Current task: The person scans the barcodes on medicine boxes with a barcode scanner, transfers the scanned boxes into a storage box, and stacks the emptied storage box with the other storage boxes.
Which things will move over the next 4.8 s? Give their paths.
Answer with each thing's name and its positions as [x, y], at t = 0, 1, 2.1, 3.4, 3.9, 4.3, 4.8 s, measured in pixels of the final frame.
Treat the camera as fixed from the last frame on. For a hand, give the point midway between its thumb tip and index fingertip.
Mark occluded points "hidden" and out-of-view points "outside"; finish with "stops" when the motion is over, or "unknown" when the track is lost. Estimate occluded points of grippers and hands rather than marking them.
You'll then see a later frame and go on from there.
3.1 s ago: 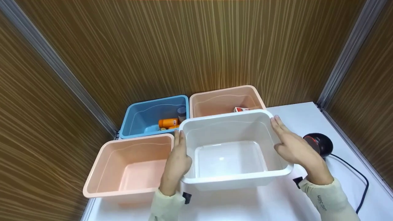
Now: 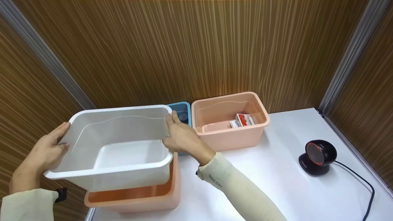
white plastic storage box: hidden [118, 155] [122, 161] [127, 167] [128, 169] [129, 170] [131, 171]

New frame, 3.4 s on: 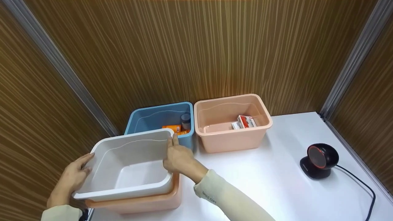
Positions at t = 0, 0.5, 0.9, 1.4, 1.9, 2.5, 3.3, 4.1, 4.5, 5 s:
white plastic storage box: [130, 166] [130, 167] [131, 168] [133, 169] [134, 171] [135, 171] [136, 171] [146, 170] [150, 168] [151, 168]
pink plastic storage box: [137, 204] [137, 204] [137, 204] [137, 204] [137, 204] [137, 204] [138, 201] [150, 204] [155, 203] [157, 206]
left hand: [96, 159] [98, 161] [98, 162] [100, 163] [100, 164] [101, 165] [102, 163] [111, 162] [115, 161] [111, 159]
right hand: [172, 146] [173, 148] [174, 150] [175, 151] [175, 152] [175, 154] [176, 153] [187, 155] [190, 152] [191, 151]

